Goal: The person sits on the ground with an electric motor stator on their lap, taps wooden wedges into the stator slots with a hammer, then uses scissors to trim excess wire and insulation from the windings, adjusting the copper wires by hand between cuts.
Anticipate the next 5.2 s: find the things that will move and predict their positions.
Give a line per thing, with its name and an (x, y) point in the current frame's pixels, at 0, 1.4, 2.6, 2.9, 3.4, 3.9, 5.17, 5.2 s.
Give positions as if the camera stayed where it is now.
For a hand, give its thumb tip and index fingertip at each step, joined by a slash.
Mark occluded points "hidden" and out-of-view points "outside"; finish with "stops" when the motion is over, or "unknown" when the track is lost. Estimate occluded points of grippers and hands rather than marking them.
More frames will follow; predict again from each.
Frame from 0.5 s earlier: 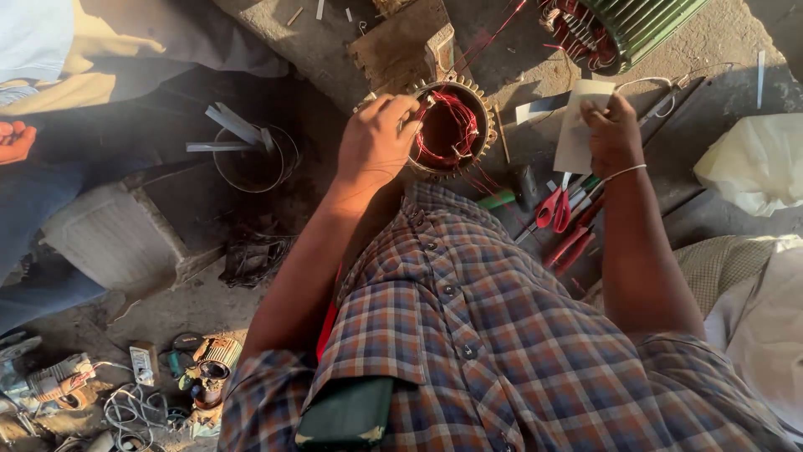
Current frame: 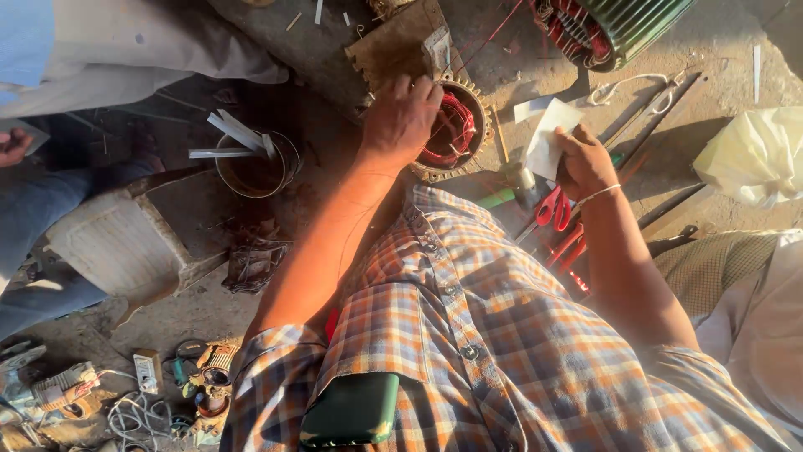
white insulation paper piece: (551, 138) (440, 97) (419, 97) (426, 97) (420, 104) (425, 95) (428, 102) (429, 102)
left hand: (426, 105)/(429, 97) (413, 133)/(417, 122) (403, 106)/(401, 90) (437, 141)/(410, 130) (435, 144)/(413, 124) (428, 136)/(412, 124) (419, 137)/(409, 109) (417, 136)/(411, 110)
right hand: (554, 130)/(552, 122) (446, 88)/(450, 89) (441, 97)/(432, 80) (441, 94)/(436, 81) (442, 98)/(434, 92) (445, 95)/(433, 88) (439, 85)/(436, 90) (437, 87)/(435, 92)

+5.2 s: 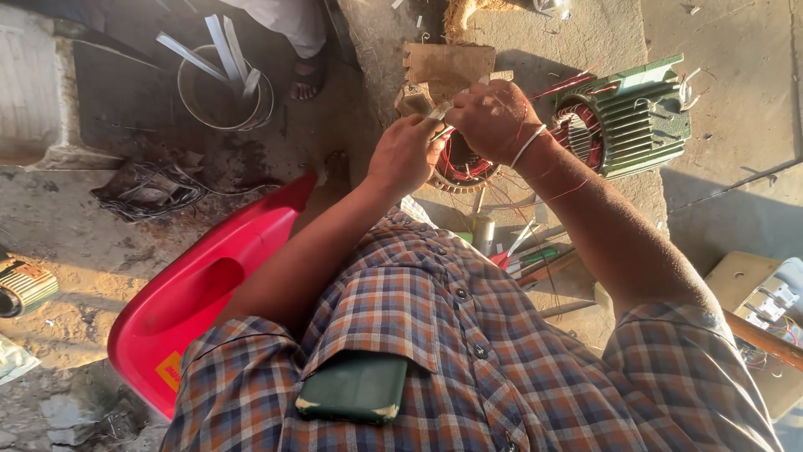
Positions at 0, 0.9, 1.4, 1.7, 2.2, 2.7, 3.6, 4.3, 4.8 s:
white insulation paper piece: (442, 129) (460, 129) (468, 128) (467, 130) (465, 133) (477, 137) (500, 145) stops
red-handled scissors: (507, 255) (507, 255) (507, 255) (507, 255) (507, 255) (507, 255) (491, 264) (513, 292) (450, 322)
left hand: (431, 146)/(438, 122) (463, 128)/(462, 128) (445, 125)/(438, 127) (437, 116)/(431, 124) (420, 126)/(418, 129) (442, 120)/(450, 116) (292, 177)/(289, 176) (333, 117)/(339, 106) (490, 134)/(503, 127)
right hand: (469, 117)/(463, 121) (492, 125)/(496, 130) (470, 130)/(477, 136) (466, 133)/(471, 128) (454, 126)/(454, 129) (473, 134)/(477, 135) (476, 264)/(483, 261) (515, 280)/(510, 277) (461, 319)/(455, 305)

